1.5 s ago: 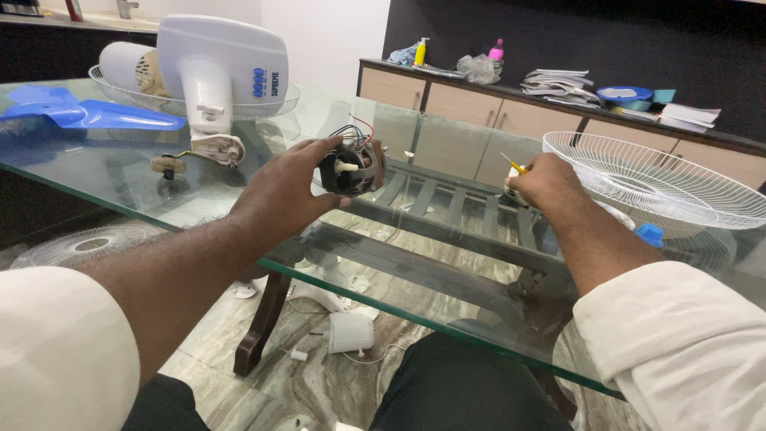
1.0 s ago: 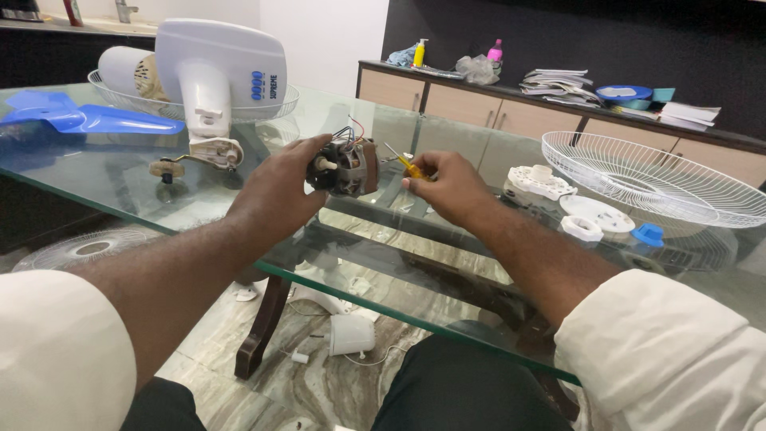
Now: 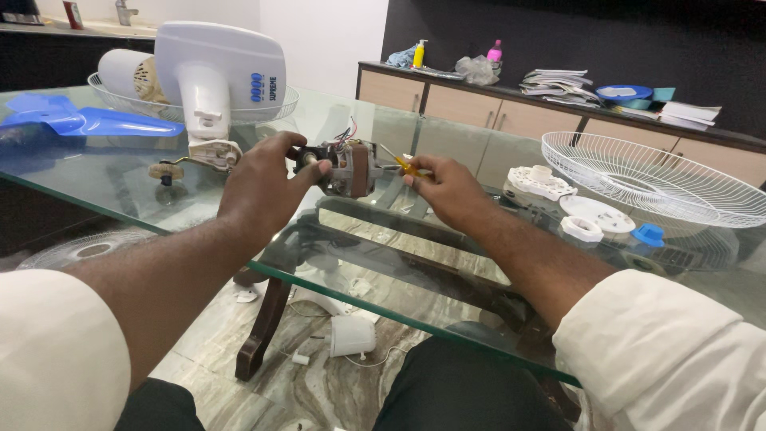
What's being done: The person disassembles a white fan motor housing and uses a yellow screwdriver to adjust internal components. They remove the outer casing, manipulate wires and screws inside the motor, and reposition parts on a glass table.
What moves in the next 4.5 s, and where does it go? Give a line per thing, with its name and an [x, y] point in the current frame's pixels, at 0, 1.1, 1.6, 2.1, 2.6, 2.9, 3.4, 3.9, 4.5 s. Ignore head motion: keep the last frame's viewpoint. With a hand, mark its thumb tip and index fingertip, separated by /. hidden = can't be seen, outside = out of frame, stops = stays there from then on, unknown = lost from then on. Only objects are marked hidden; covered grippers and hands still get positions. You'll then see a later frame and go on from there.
metal fan motor with wires: [342, 168] [348, 169] [357, 169] stops
yellow screwdriver: [408, 166] [384, 170] [402, 163] [414, 163] [418, 169] [414, 170] stops
left hand: [324, 166]/[301, 149] [343, 172]/[310, 148] [319, 184]/[310, 179] [320, 187]/[309, 183] [322, 190]/[305, 175] [322, 193]/[319, 154] [322, 193]/[320, 152] [321, 191]/[319, 167] [321, 193]/[320, 166]
right hand: [404, 178]/[405, 169] [358, 189]/[382, 163] [392, 173]/[399, 159] [414, 173]/[417, 165] [419, 171]/[425, 170] [416, 172]/[422, 173] [417, 171]/[421, 175] [417, 169]/[421, 177] [417, 170]/[423, 182]

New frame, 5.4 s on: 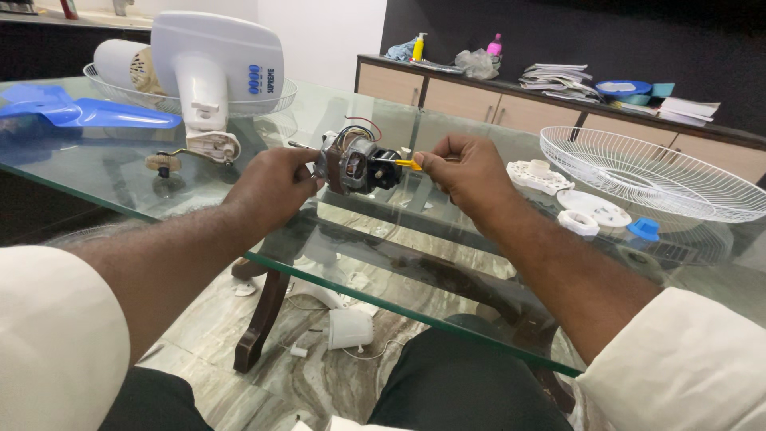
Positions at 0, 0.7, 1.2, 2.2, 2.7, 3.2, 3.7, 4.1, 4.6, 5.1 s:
left hand: [317, 185]/[319, 158] [318, 182]/[322, 146] stops
right hand: [416, 157]/[424, 168] [419, 158]/[420, 179] [415, 161]/[418, 167] [415, 167]/[422, 170] [414, 166]/[421, 186] [407, 179]/[421, 176] [414, 161]/[418, 167] [418, 153]/[425, 180] [410, 163]/[422, 165] [418, 167]/[425, 177]

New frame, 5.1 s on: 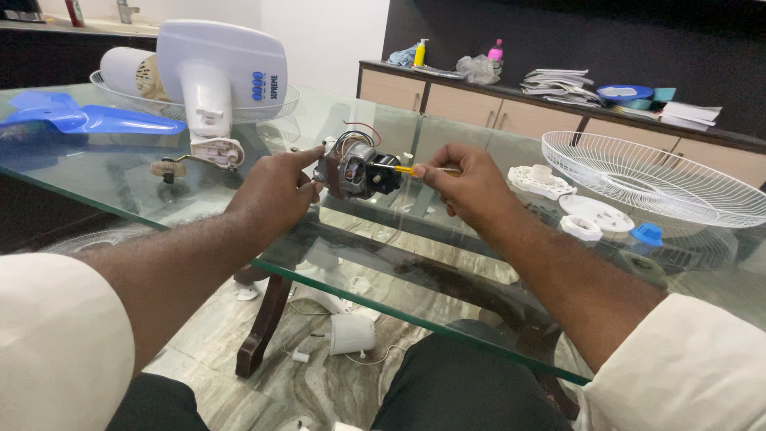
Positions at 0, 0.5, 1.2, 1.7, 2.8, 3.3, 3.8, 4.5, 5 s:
right hand: [419, 170]/[427, 180] [421, 156]/[428, 176] [424, 160]/[427, 180] [426, 150]/[431, 175] [417, 167]/[427, 169] [428, 158]/[430, 172] [427, 149]/[433, 177] [429, 154]/[430, 184] [417, 169]/[425, 165]

